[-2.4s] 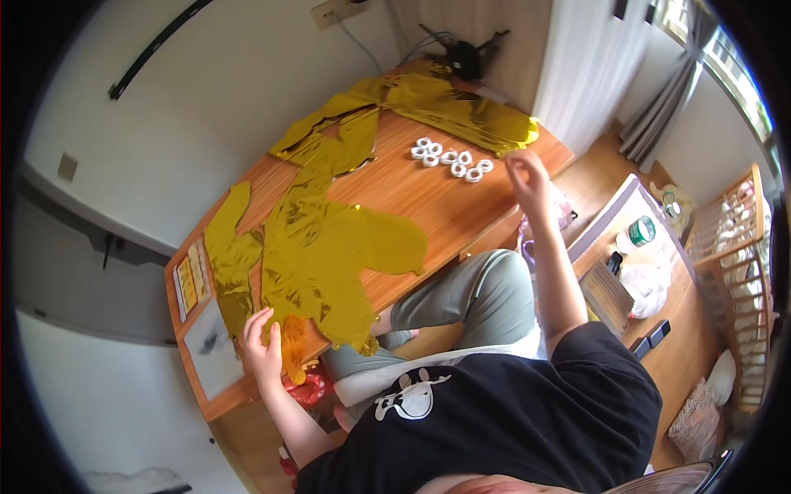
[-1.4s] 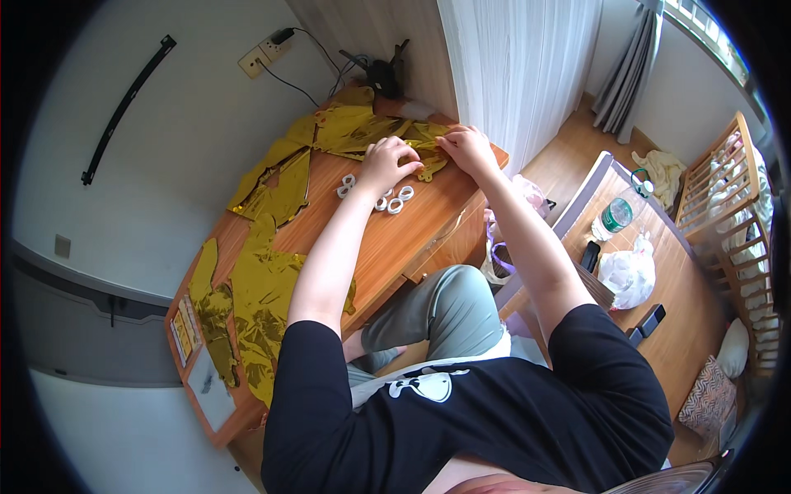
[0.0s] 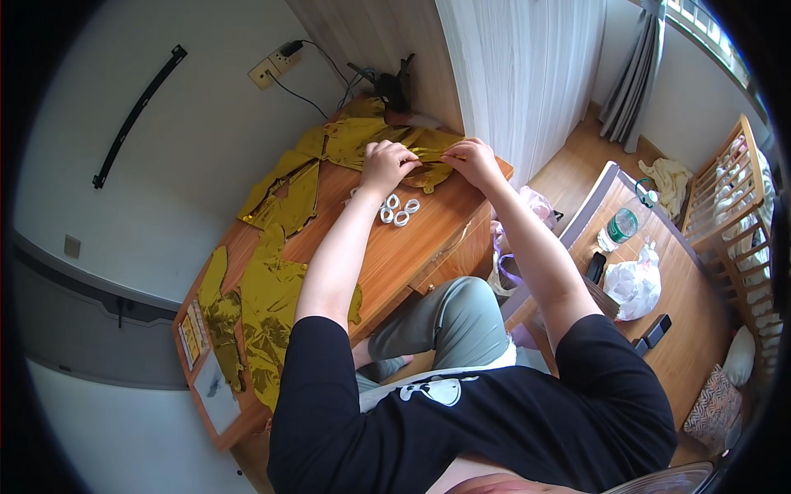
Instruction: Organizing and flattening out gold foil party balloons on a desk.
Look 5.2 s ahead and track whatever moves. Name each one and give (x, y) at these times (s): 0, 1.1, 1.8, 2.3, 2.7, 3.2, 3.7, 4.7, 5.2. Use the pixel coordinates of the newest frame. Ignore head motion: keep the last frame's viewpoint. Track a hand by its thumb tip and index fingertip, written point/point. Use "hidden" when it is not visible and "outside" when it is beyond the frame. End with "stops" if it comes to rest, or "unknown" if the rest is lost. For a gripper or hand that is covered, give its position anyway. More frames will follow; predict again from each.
gold foil balloon with red valve: (388, 138) (390, 143) (330, 94) (319, 446) (363, 480) (332, 437) (310, 413) stops
left hand: (419, 164)/(413, 159) (374, 128)/(379, 141) (298, 90)/(306, 82) (293, 435)/(277, 415) (373, 473)/(376, 462) (331, 448)/(335, 439) (320, 418)/(327, 413) (302, 408)/(301, 401) (302, 408)/(304, 404)
right hand: (444, 158)/(447, 154) (452, 154)/(446, 145) (451, 153)/(447, 128) (434, 241)/(331, 283) (351, 436)/(332, 407) (338, 396)/(319, 379) (323, 365)/(306, 351) stops

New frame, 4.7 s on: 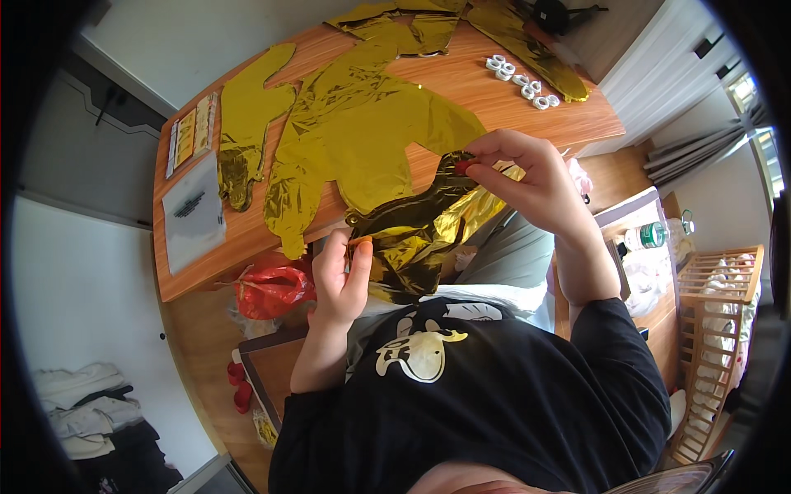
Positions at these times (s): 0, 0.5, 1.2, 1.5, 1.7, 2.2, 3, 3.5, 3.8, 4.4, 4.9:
gold foil balloon with red valve: (420, 228) (417, 234) (419, 233) (419, 234) (416, 233) (416, 218) (411, 212) (416, 212) (412, 208) (410, 211) (420, 270)
left hand: (367, 242)/(364, 233) (365, 242)/(365, 240) (364, 243)/(368, 241) (363, 241)/(368, 241) (359, 240)/(365, 241) (337, 238)/(342, 236) (330, 240)/(335, 228) (333, 238)/(336, 225) (331, 237)/(336, 231) (326, 247)/(332, 245) (348, 301)/(348, 282)
right hand: (475, 173)/(467, 153) (475, 178)/(467, 155) (478, 175)/(469, 155) (478, 176)/(469, 154) (483, 189)/(468, 149) (505, 181)/(497, 163) (527, 159)/(523, 150) (530, 168)/(527, 161) (521, 176)/(527, 173) (508, 200)/(522, 189) (521, 179)/(499, 194)

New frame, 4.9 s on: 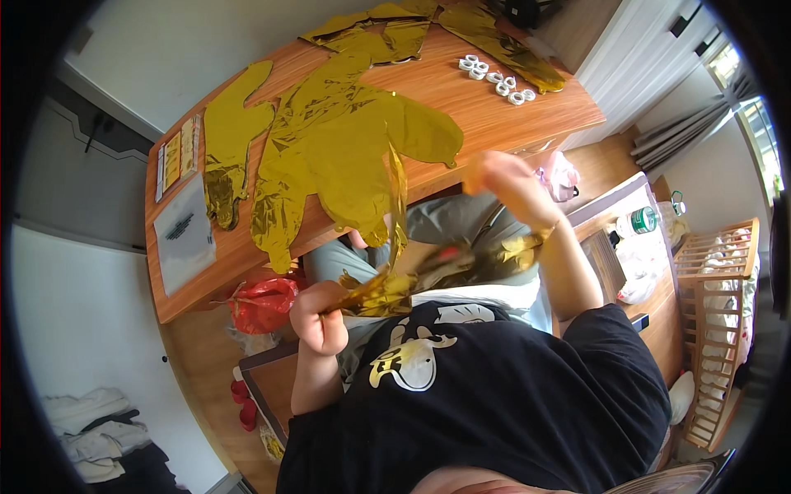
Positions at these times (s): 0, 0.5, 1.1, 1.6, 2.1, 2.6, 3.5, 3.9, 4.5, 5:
gold foil balloon with red valve: (402, 274) (402, 262) (374, 215) (378, 213) (380, 211) (400, 173) (337, 107) stops
left hand: (335, 310)/(334, 291) (328, 313)/(325, 298) (290, 265)/(287, 242) (294, 260)/(294, 245) (295, 265)/(295, 248) (272, 247)/(275, 221) (285, 111)/(274, 108) (292, 122)/(281, 114) (299, 134)/(289, 121) (305, 129)/(293, 117)
right hand: (496, 176)/(477, 193) (435, 172)/(431, 162) (501, 157)/(469, 153) (478, 178)/(480, 162) (484, 179)/(486, 163) (573, 90)/(572, 71) (371, 44)/(367, 38) stops

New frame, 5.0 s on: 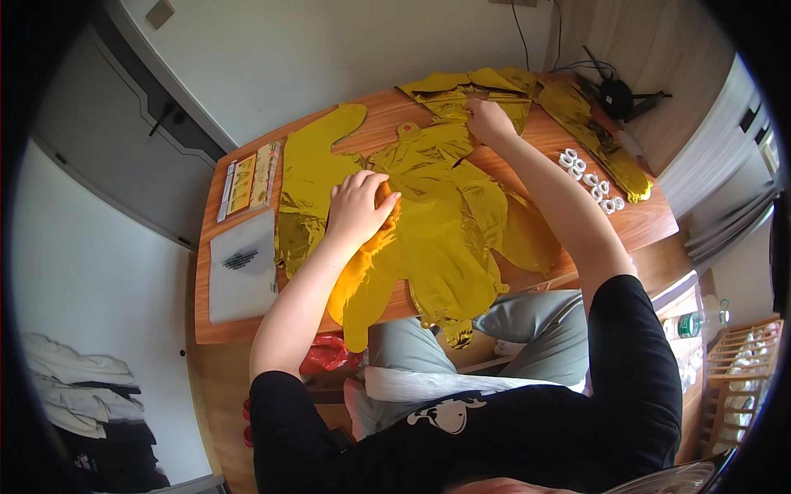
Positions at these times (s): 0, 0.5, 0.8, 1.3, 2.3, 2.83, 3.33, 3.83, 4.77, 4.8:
left hand: (394, 196)/(382, 178) (398, 199)/(384, 178) (398, 199)/(383, 177) (405, 210)/(383, 179) (405, 208)/(380, 169) (402, 220)/(381, 167) (395, 214)/(379, 170) (413, 218)/(402, 172) (416, 230)/(404, 182) (417, 230)/(404, 182)
right hand: (472, 113)/(468, 106) (476, 130)/(477, 109) (483, 205)/(479, 197) (483, 212)/(476, 207) (481, 216)/(466, 205) unknown

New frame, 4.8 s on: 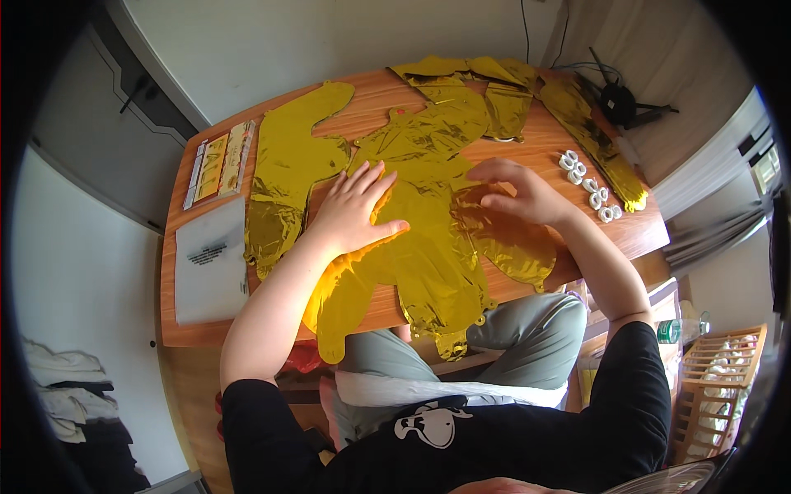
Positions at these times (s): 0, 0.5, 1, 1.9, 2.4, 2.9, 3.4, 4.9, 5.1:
right hand: (484, 203)/(471, 177) (454, 109)/(467, 84) (457, 107)/(467, 85) (442, 101)/(455, 76) unknown

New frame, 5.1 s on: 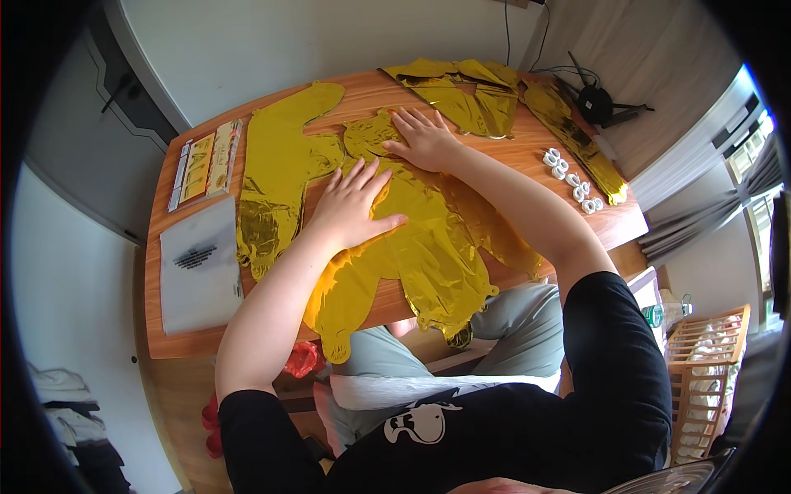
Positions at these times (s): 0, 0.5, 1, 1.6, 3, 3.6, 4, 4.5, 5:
gold foil balloon with red valve: (407, 173) (413, 173) (426, 175) (434, 173) (422, 172) stops
right hand: (384, 145)/(395, 111) (471, 155)/(475, 148) (521, 230)/(524, 207) (538, 206)/(543, 213) (461, 185)/(462, 141) (488, 196)/(505, 182) (478, 187)/(477, 173) (461, 189)/(449, 150) (458, 187)/(468, 138)

